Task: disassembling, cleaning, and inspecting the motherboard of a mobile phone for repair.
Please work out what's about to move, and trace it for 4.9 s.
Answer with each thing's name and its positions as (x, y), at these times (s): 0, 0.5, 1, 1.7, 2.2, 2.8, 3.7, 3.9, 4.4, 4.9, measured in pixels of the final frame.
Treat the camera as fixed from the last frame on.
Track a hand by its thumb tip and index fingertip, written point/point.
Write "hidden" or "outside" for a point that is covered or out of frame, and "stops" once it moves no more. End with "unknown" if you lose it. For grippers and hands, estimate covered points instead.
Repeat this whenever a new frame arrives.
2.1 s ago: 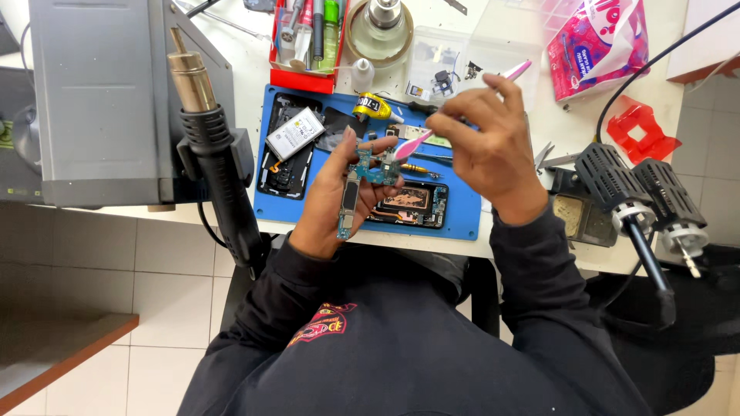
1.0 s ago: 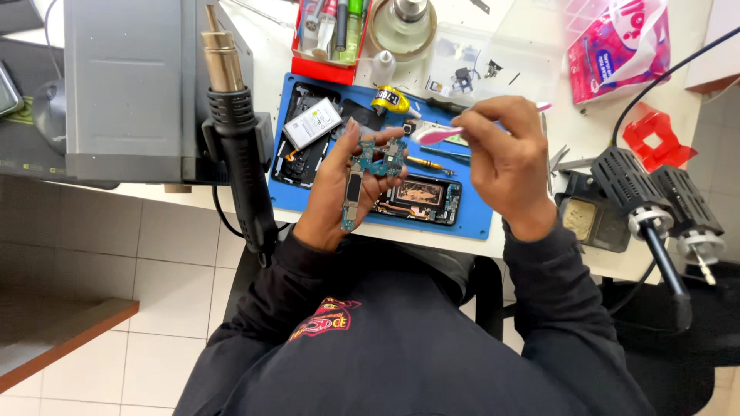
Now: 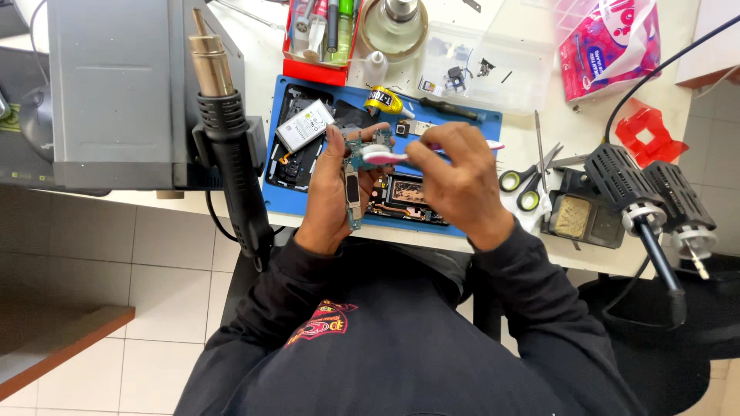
phone motherboard: (360, 164) (352, 162) (347, 146) (398, 117) (395, 122) (399, 126) (401, 125) (398, 124) (398, 123) (402, 106)
pink and white toothbrush: (430, 151) (433, 143) (414, 167) (476, 128) (475, 133) (475, 135) (466, 143) (461, 156) (458, 155) (490, 120)
left hand: (330, 132)/(383, 123) (322, 124)/(372, 111) (305, 118)/(355, 100) (355, 126)/(364, 109) (364, 129)/(367, 117) (366, 126)/(368, 110) (369, 123)/(369, 96) (374, 118)/(374, 94) (375, 117)/(376, 93) (375, 129)/(381, 107)
right hand: (419, 147)/(409, 153) (422, 142)/(399, 146) (392, 187)/(396, 170) (447, 134)/(445, 128) (445, 134)/(448, 123) (441, 135)/(448, 127) (434, 141)/(441, 133) (427, 147)/(434, 138) (424, 147)/(430, 137) (464, 114)/(466, 101)

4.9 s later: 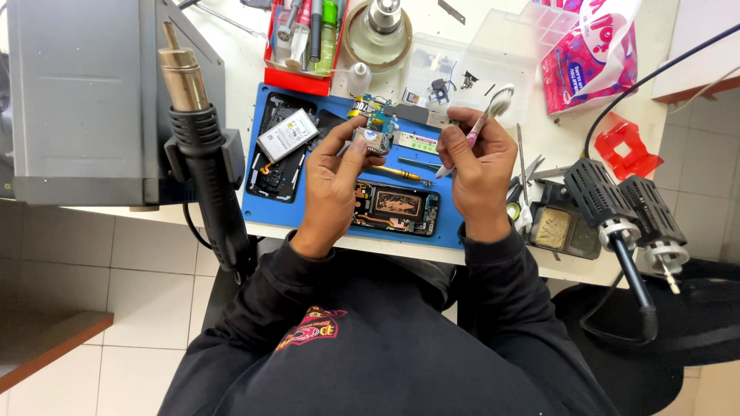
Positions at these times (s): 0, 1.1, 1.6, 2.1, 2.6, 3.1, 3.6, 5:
phone motherboard: (386, 119) (400, 167) (377, 167) (350, 155) (335, 150) (337, 151) (335, 148) (349, 128)
pink and white toothbrush: (473, 135) (465, 123) (437, 119) (421, 151) (410, 154) (428, 129) (425, 128) (417, 64)
left hand: (358, 143)/(365, 120) (379, 164)/(385, 173) (364, 167)/(394, 152) (332, 150)/(359, 125) (326, 152)/(351, 126) (319, 154)/(342, 128) (318, 151)/(335, 125) (339, 135)/(355, 110)
right hand: (448, 129)/(450, 115) (433, 121)/(433, 97) (428, 129)/(415, 127) (410, 149)/(401, 146) (405, 152)/(390, 157) (418, 122)/(413, 127) (416, 130)/(414, 121) (422, 91)/(415, 72)

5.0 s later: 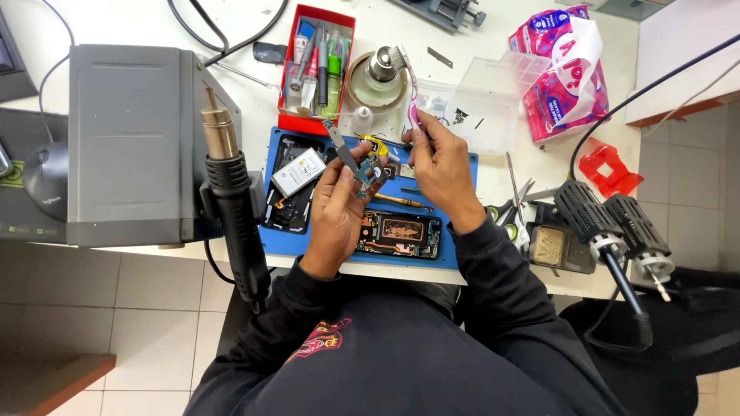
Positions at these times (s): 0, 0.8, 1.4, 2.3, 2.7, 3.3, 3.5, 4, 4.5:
phone motherboard: (356, 164) (359, 166) (359, 172) (359, 170) (344, 164) (335, 175) (338, 176) (335, 176) (341, 176)
pink and white toothbrush: (413, 106) (409, 105) (411, 107) (425, 91) (444, 104) (412, 169) (413, 163) (405, 174) (421, 160)
left hand: (347, 171)/(361, 148) (350, 172)/(363, 151) (350, 176)/(363, 154) (351, 173)/(367, 152) (329, 169)/(347, 144) (325, 181)/(345, 153) (326, 181)/(347, 153) (327, 183)/(350, 154) (324, 184)/(343, 154)
right hand: (419, 129)/(411, 113) (417, 127)/(411, 110) (419, 129)/(411, 112) (439, 113)/(432, 87) (449, 129)/(440, 112) (421, 166)/(402, 164) (424, 161)/(408, 161) (414, 170)/(399, 172) (427, 162)/(413, 160)

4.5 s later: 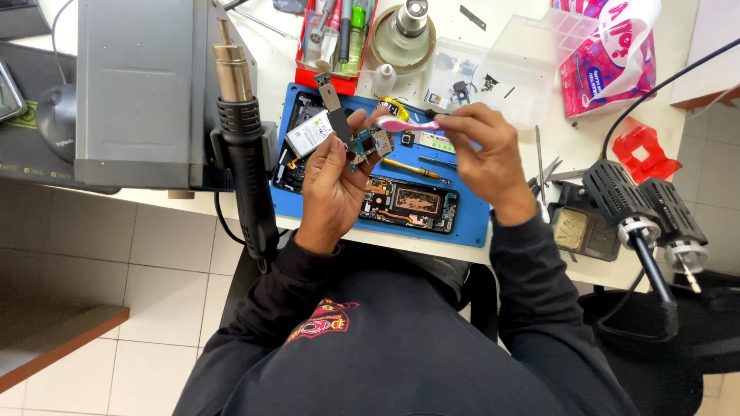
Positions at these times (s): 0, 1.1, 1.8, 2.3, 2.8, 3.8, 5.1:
pink and white toothbrush: (442, 124) (447, 120) (436, 121) (422, 148) (420, 146) (446, 117) (454, 49)
left hand: (337, 141)/(359, 111) (338, 141)/(363, 119) (338, 143)/(362, 114) (338, 138)/(359, 109) (343, 142)/(363, 112) (332, 134)/(362, 114) (359, 135)/(370, 116)
right hand: (448, 127)/(433, 123) (457, 120)/(444, 118) (452, 119)/(436, 120) (446, 141)/(421, 143) (444, 140)/(420, 144) (454, 123)/(440, 113) (468, 73)/(463, 55)

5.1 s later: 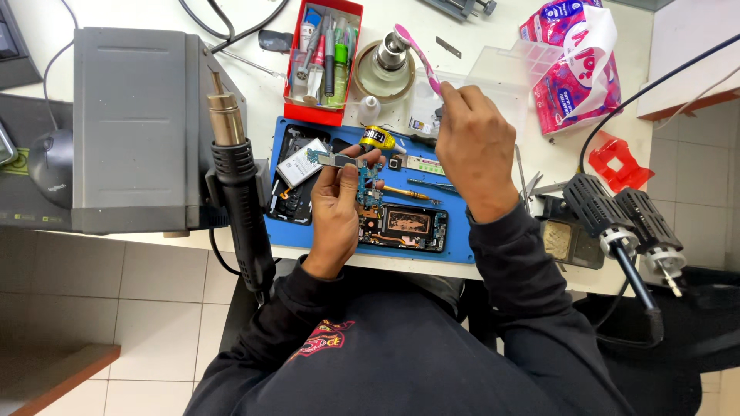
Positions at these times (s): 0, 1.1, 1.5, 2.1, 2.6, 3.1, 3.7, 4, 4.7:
phone motherboard: (356, 173) (341, 166) (340, 172) (347, 168) (347, 172) (349, 173) (345, 177) (342, 175) (349, 179)
pink and white toothbrush: (435, 82) (417, 173) (420, 164) (408, 174) (421, 157) (431, 157) (431, 168) (422, 182) (409, 187)
left hand: (350, 166)/(360, 146) (332, 167)/(340, 147) (334, 170)/(348, 152) (342, 175)/(353, 152) (327, 177)/(348, 154) (312, 174)/(339, 155) (312, 168)/(338, 155) (308, 170)/(333, 158) (310, 183)/(337, 170)
right hand: (450, 103)/(443, 88) (431, 177)/(420, 174) (432, 163)/(417, 164) (417, 175)/(405, 171) (431, 157)/(419, 157) (440, 158)/(430, 156) (442, 162)/(432, 167) (430, 178)/(421, 182) (421, 182)/(412, 190)

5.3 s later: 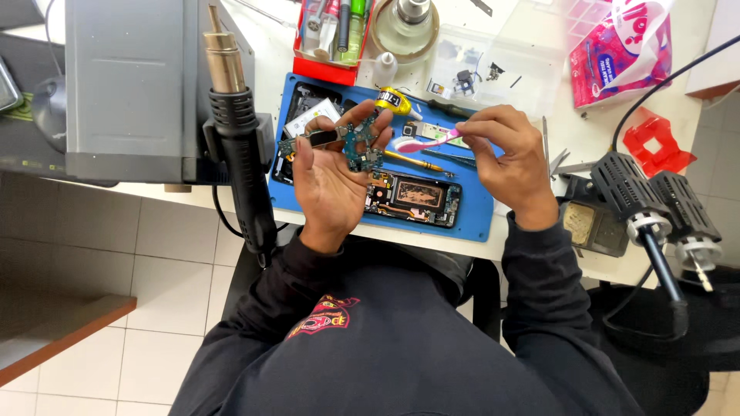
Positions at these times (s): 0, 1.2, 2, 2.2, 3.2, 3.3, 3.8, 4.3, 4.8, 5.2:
phone motherboard: (347, 139) (367, 152) (369, 155) (378, 159) (397, 207) (397, 205) (393, 207) (403, 183) (436, 182) (468, 200)
pink and white toothbrush: (456, 134) (445, 127) (429, 151) (454, 123) (428, 128) (422, 131) (425, 143) (472, 138) (460, 140) (460, 140)
left hand: (298, 139)/(331, 126) (307, 126)/(357, 131) (311, 129)/(379, 109) (315, 129)/(385, 111) (379, 145)/(437, 175) (379, 145)/(439, 174) (373, 147)/(430, 172) (358, 129)/(429, 160) (395, 129)/(458, 164) (439, 143)/(492, 183)
right hand: (468, 133)/(457, 133) (457, 126)/(447, 129) (457, 130)/(439, 136) (470, 124)/(456, 123) (456, 112)/(431, 124) (449, 112)/(424, 129) (443, 128)/(427, 137) (479, 147)/(474, 138) (514, 179)/(519, 173) (525, 225)/(524, 210)

